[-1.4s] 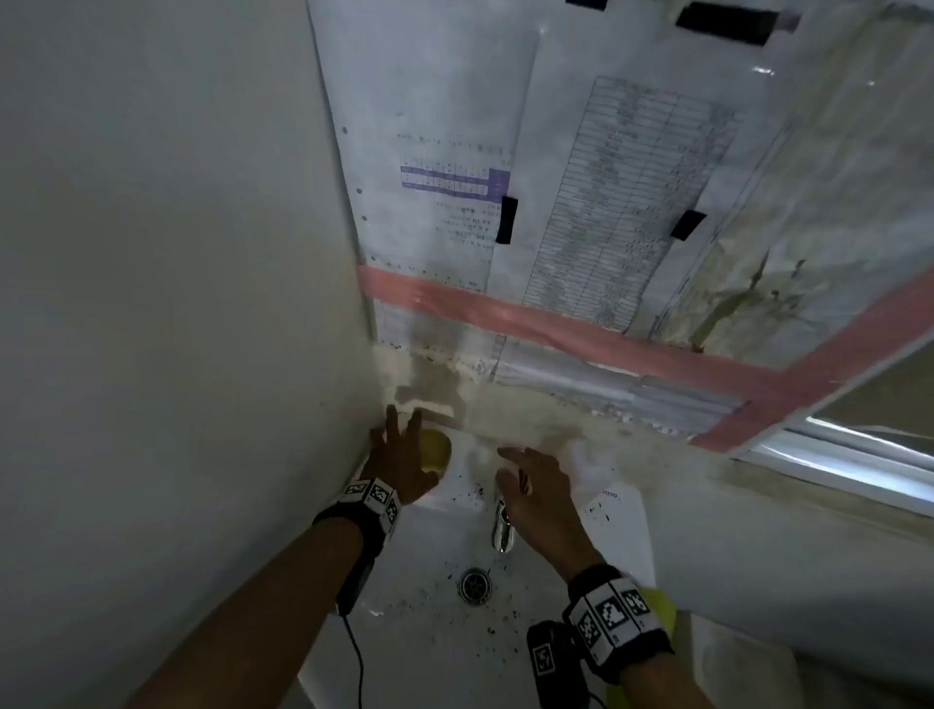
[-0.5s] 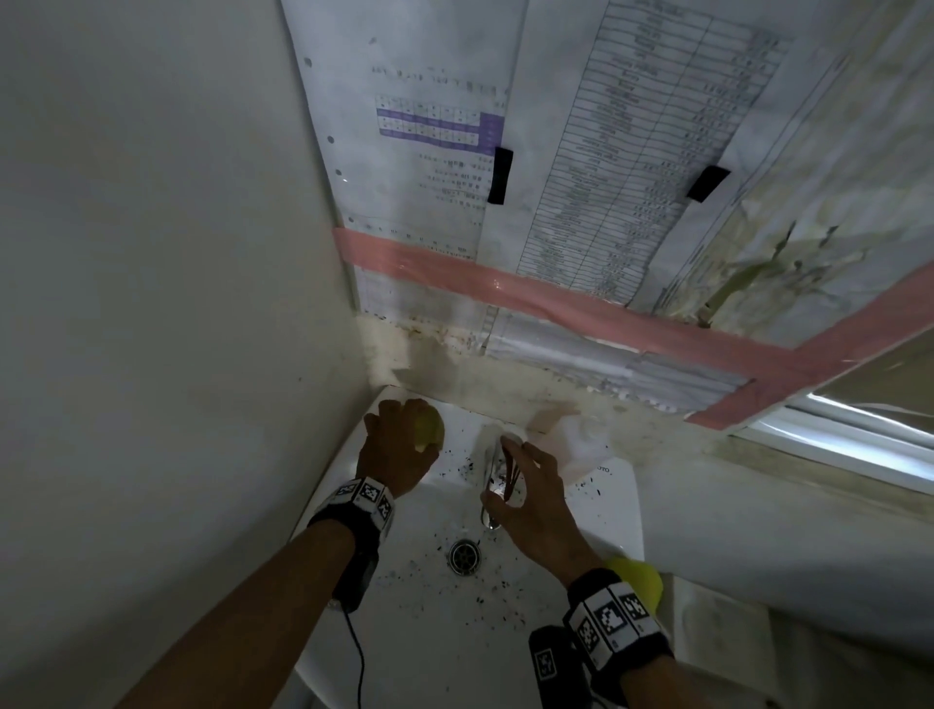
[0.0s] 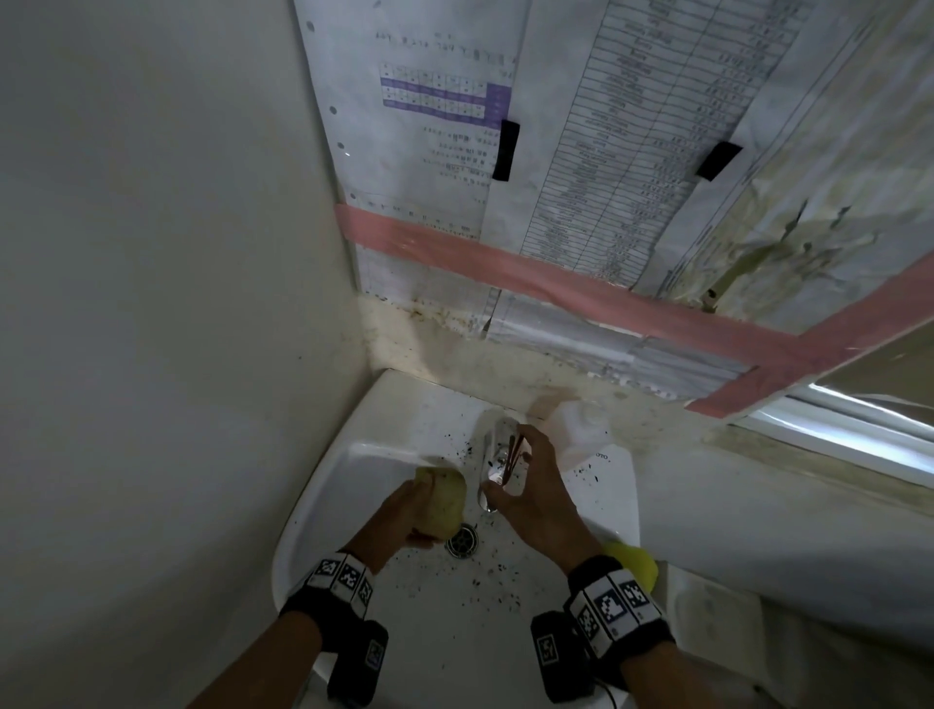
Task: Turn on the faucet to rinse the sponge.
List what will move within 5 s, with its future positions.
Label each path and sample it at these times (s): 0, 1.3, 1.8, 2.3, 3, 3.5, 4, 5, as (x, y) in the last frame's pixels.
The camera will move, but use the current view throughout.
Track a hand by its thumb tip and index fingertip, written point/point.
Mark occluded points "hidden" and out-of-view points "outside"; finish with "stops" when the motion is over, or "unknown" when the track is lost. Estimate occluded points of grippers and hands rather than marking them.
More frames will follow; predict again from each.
round yellow sponge: (441, 501) (477, 533) (477, 529) (476, 529) (482, 523) (487, 517) (450, 504) (539, 406)
chrome faucet lever: (504, 455) (502, 457) (498, 455) (495, 456) (495, 455) (498, 456) (503, 463) (527, 489)
left hand: (428, 475)/(439, 487) (475, 505)/(481, 533) (474, 498)/(482, 526) (474, 495)/(481, 522) (479, 487)/(486, 516) (491, 502)/(486, 503) (450, 483)/(445, 488) (522, 372)/(537, 386)
right hand: (487, 485)/(516, 427) (484, 484)/(508, 454) (490, 476)/(509, 455) (488, 473)/(508, 458) (490, 474)/(509, 455) (489, 480)/(513, 452) (491, 484)/(511, 447) (615, 384)/(577, 389)

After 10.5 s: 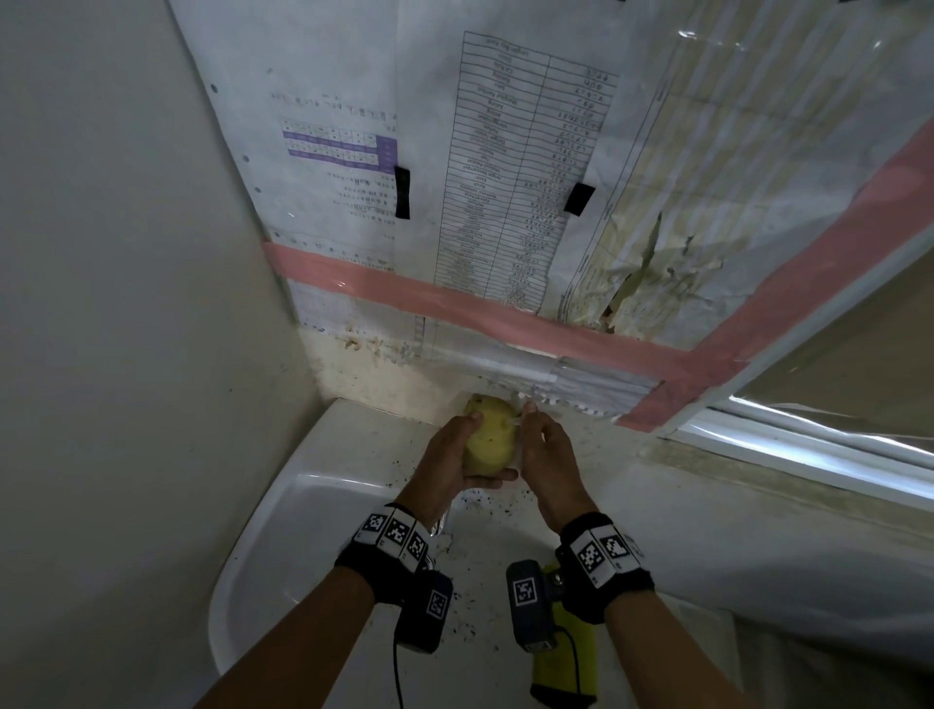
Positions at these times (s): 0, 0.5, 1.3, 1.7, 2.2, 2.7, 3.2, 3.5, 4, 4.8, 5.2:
round yellow sponge: (490, 434) (464, 442) (379, 514) (416, 543) (430, 559) (436, 557) (432, 551) (431, 546) (434, 546) (431, 557) (421, 541)
chrome faucet lever: (429, 503) (429, 503) (429, 503) (429, 503) (417, 478) (421, 478) (426, 476) (430, 476) (435, 474) (445, 474) (445, 474)
left hand: (479, 417)/(498, 429) (476, 453)/(463, 417) (389, 497)/(383, 485) (428, 551)/(419, 508) (430, 529)/(439, 518) (435, 527)/(445, 517) (434, 520)/(440, 511) (441, 527)/(442, 508) (443, 535)/(440, 512) (436, 538)/(445, 525) (402, 517)/(407, 478)
right hand: (529, 399)/(499, 417) (538, 394)/(506, 411) (609, 451)/(574, 456) (440, 529)/(447, 487) (424, 509)/(429, 476) (429, 502)/(435, 482) (428, 498)/(433, 478) (434, 491)/(437, 472) (429, 493)/(433, 466) (408, 586)/(412, 532) (417, 550)/(425, 534)

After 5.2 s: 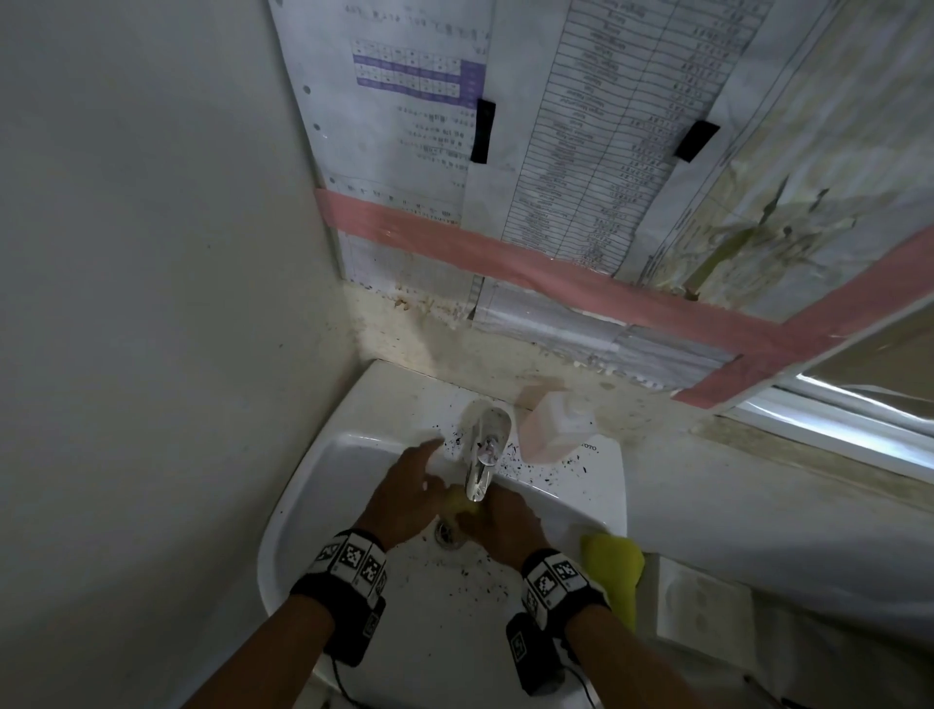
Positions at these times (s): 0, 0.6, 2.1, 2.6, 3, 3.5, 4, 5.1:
round yellow sponge: (461, 506) (468, 530) (453, 504) (475, 512) (471, 509) (477, 510) (476, 511) (442, 509)
left hand: (445, 482)/(449, 444) (464, 483)/(494, 438) (469, 523)/(452, 494) (483, 529)/(469, 508) (485, 534)/(468, 507) (481, 532)/(469, 505) (484, 534)/(469, 510) (441, 510)/(448, 507)
right hand: (458, 514)/(464, 499) (459, 506)/(463, 485) (468, 507)/(456, 512) (460, 516)/(449, 518) (461, 511)/(453, 511) (463, 512)/(458, 506) (461, 517)/(457, 517) (438, 523)/(455, 500)

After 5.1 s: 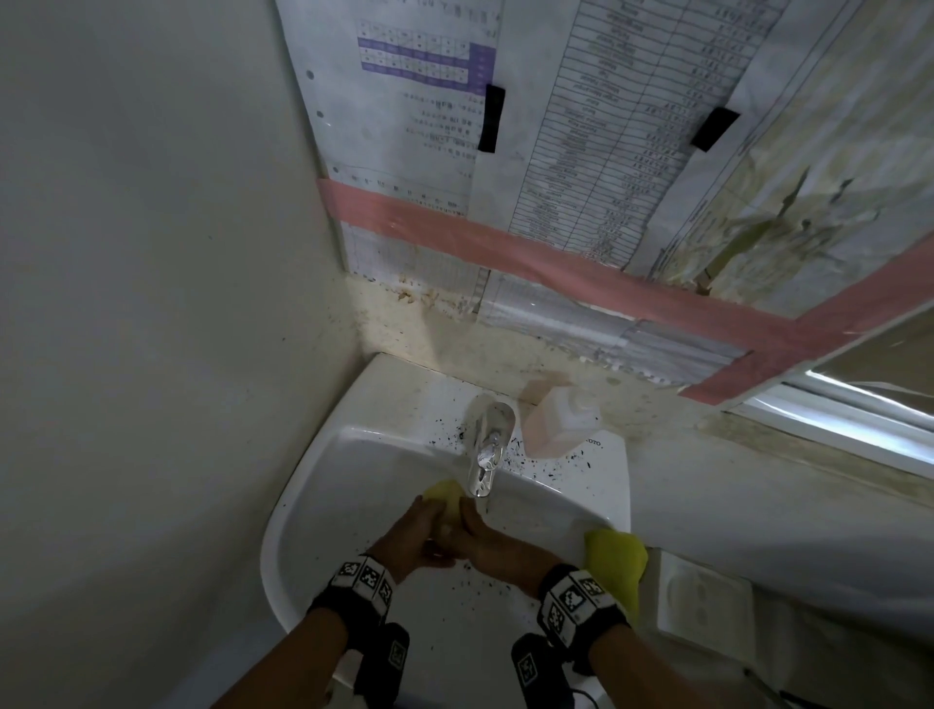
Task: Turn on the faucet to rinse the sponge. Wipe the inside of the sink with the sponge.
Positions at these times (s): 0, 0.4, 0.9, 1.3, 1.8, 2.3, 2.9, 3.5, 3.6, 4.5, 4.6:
round yellow sponge: (445, 503) (450, 515) (453, 519) (462, 525) (459, 533) (459, 517) (464, 521) (443, 509) (427, 473) (398, 381) (391, 409)
left hand: (444, 504)/(452, 501) (455, 522)/(460, 533) (445, 528)/(459, 535) (446, 527)/(463, 534) (442, 524)/(457, 540) (443, 517)/(460, 534) (450, 516)/(470, 536) (424, 488)/(439, 503) (424, 461)/(415, 459) (391, 406)/(391, 371) (387, 435)/(382, 399)
right hand: (441, 517)/(459, 494) (423, 541)/(436, 517) (424, 562)/(445, 515) (423, 574)/(440, 535) (439, 574)/(455, 519) (438, 579)/(440, 537) (447, 571)/(453, 526) (468, 527)/(455, 525) (488, 487)/(482, 502) (480, 478)/(479, 499) (481, 478)/(478, 499)

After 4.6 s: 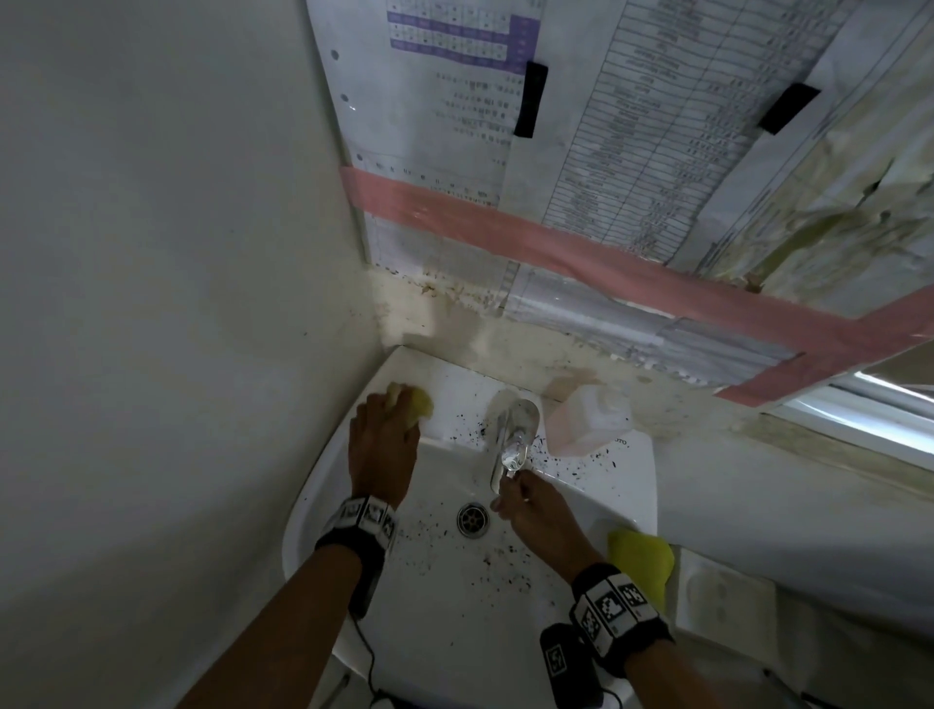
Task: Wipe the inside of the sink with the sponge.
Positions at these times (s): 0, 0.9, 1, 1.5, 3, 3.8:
round yellow sponge: (412, 403) (420, 385) (428, 374) (451, 395) (484, 389) (424, 388)
left hand: (407, 430)/(402, 394) (417, 417)/(413, 376) (424, 402)/(421, 362) (448, 422)/(448, 381) (481, 430)/(477, 374) (433, 424)/(413, 373)
right hand: (504, 477)/(500, 498) (499, 468)/(479, 509) (499, 463)/(480, 507) (500, 474)/(518, 458) (493, 473)/(524, 446) (492, 472)/(519, 446)

